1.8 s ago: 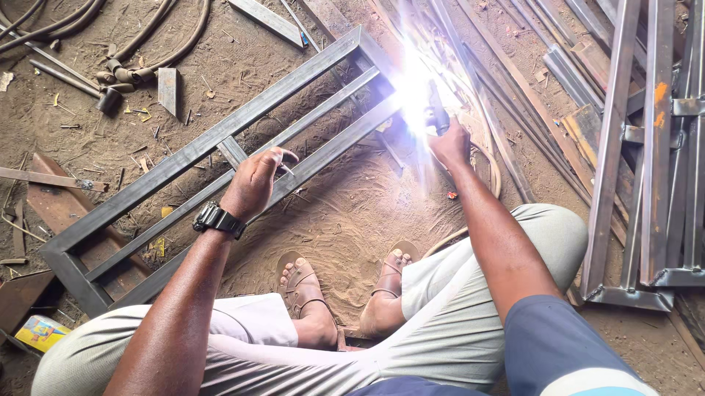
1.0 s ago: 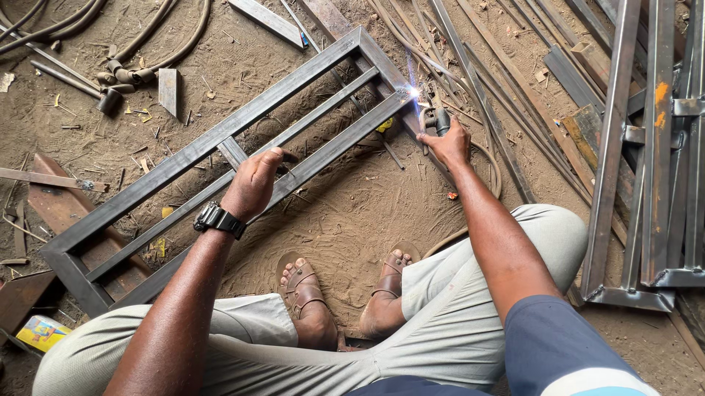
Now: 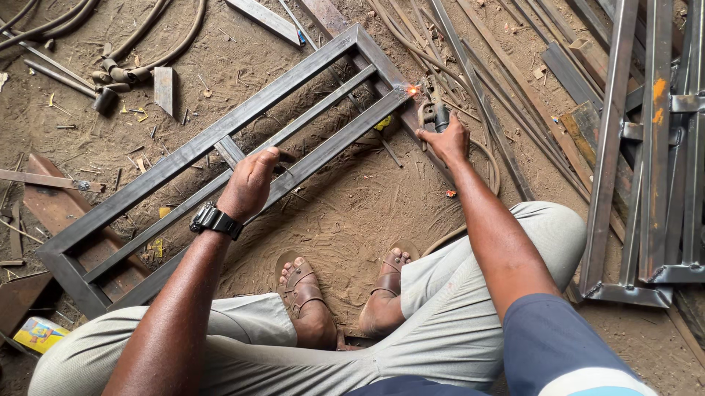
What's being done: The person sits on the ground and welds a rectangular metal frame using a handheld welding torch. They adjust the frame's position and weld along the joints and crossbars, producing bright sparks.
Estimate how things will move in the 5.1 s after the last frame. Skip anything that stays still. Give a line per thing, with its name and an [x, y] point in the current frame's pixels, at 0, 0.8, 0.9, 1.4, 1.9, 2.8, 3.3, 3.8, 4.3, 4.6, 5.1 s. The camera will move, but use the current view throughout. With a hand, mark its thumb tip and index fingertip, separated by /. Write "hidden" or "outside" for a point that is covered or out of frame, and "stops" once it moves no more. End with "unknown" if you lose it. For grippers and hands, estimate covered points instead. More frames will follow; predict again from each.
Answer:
welding electrode holder: [435, 110] [435, 110] [437, 114] [443, 64] [404, 80] stops
dark welding glasses: [282, 161] [283, 160] [285, 159] [275, 148] [290, 152] [290, 149] [290, 149] [290, 148] [288, 145] stops
left hand: [270, 149]/[290, 156] [273, 148]/[291, 156] [272, 149]/[291, 157] [268, 142]/[284, 145] [284, 147]/[298, 149] [285, 143]/[300, 149] [284, 143]/[299, 148] [285, 145]/[299, 150] [281, 142]/[297, 147] stops
right hand: [416, 130]/[447, 117] [415, 132]/[450, 115] [416, 132]/[445, 120] [430, 91]/[450, 76] [391, 102]/[413, 76] [387, 100]/[416, 72] [388, 99]/[412, 81] [389, 96]/[411, 85] [390, 96]/[408, 84] [388, 95]/[409, 80] [386, 97]/[413, 78]

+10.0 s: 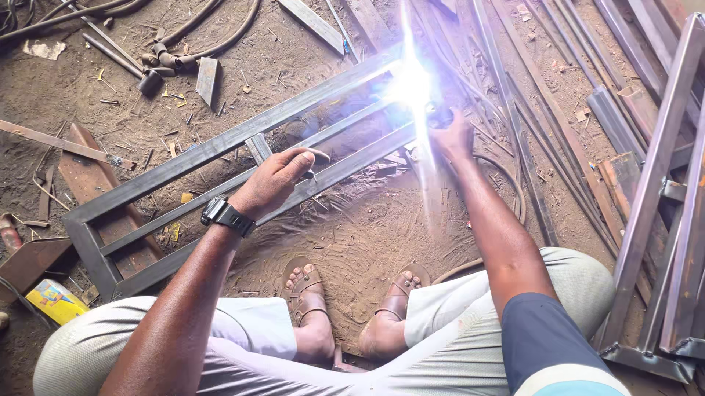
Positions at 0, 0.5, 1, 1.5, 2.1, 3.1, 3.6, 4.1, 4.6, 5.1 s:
welding electrode holder: [438, 112] [439, 109] [440, 113] [440, 114] [439, 111] [462, 95] [500, 85] [544, 95] [462, 46] [427, 63]
dark welding glasses: [316, 160] [315, 157] [313, 155] [312, 155] [312, 156] [313, 150] [317, 133] [307, 129] [277, 116] [275, 128]
thin welding rod: [314, 183] [314, 181] [314, 180] [313, 178] [313, 180] [315, 180] [315, 169] [311, 170] [304, 154] [295, 135]
left hand: [309, 158]/[325, 161] [308, 156]/[324, 158] [306, 156]/[322, 158] [305, 157]/[322, 157] [306, 156]/[321, 157] [307, 145]/[321, 150] [315, 115]/[326, 129] [298, 103]/[311, 124] [261, 96]/[283, 114] [260, 117]/[284, 129]
right hand: [422, 124]/[450, 108] [421, 126]/[451, 109] [424, 127]/[451, 112] [423, 127]/[452, 111] [424, 128]/[451, 113] [439, 112]/[480, 96] [495, 123]/[532, 92] [544, 136]/[578, 95] [457, 73]/[487, 40] [418, 87]/[442, 58]

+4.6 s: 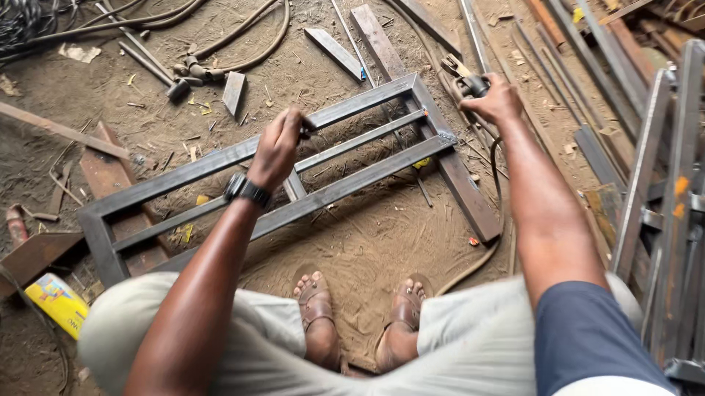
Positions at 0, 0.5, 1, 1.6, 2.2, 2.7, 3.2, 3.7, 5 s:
welding electrode holder: [467, 81] [433, 94] stops
thin welding rod: [324, 166] [319, 148] [318, 148] [323, 140] stops
left hand: [294, 110]/[310, 128] [290, 128]/[309, 142] [297, 130]/[312, 141] [297, 123]/[311, 138] [304, 128]/[316, 141] stops
right hand: [463, 104]/[489, 78] [424, 115]/[447, 90] [426, 110]/[449, 88] [426, 112]/[448, 88] [424, 115]/[448, 91] [422, 115]/[446, 90] [420, 116]/[445, 92] [418, 116]/[444, 93] [424, 114]/[446, 93]

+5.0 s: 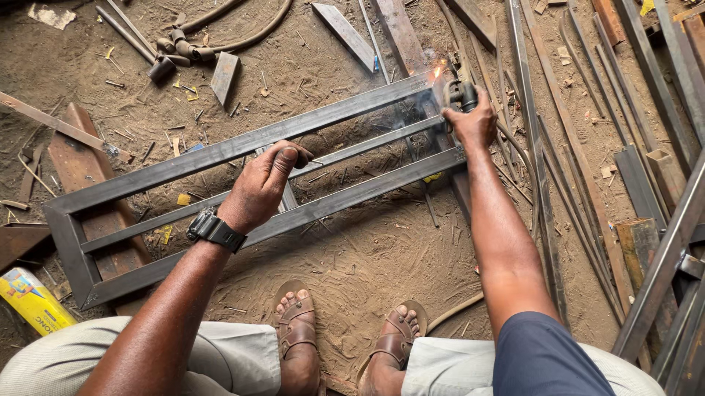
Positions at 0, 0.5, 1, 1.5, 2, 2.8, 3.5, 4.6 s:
welding electrode holder: [462, 92] [455, 95] [454, 97] [454, 100] [453, 102] stops
right hand: [445, 113]/[475, 90] [442, 117]/[472, 92] [440, 119]/[471, 95] [438, 120]/[469, 97] [435, 120]/[467, 99] [435, 127]/[462, 104] [433, 129]/[462, 105] [437, 123]/[465, 105]

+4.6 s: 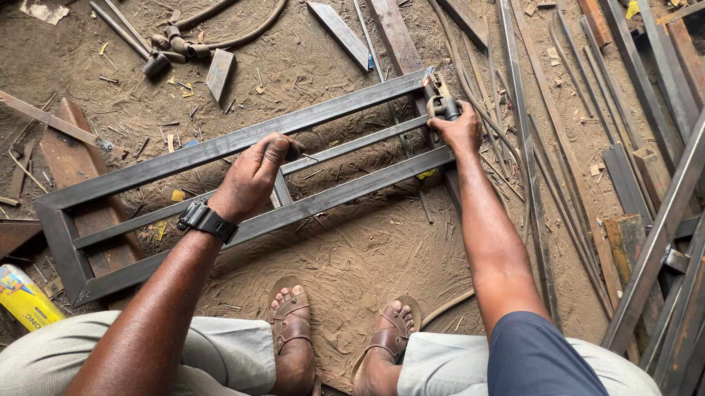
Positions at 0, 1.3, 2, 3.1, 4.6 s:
welding electrode holder: [442, 100] [578, 115] [488, 179] [475, 205] [557, 177]
dark welding glasses: [293, 147] [331, 153] [259, 115] [264, 143] hidden
thin welding rod: [310, 157] hidden [326, 98] [334, 133] [478, 110]
left hand: [284, 143]/[296, 152] [329, 133]/[347, 151] [229, 93]/[245, 93] [241, 114]/[263, 122] [261, 124]/[211, 92]
right hand: [431, 121]/[459, 103] [541, 145]/[562, 131] [477, 222]/[497, 198] [460, 246]/[469, 218] [522, 209]/[561, 193]

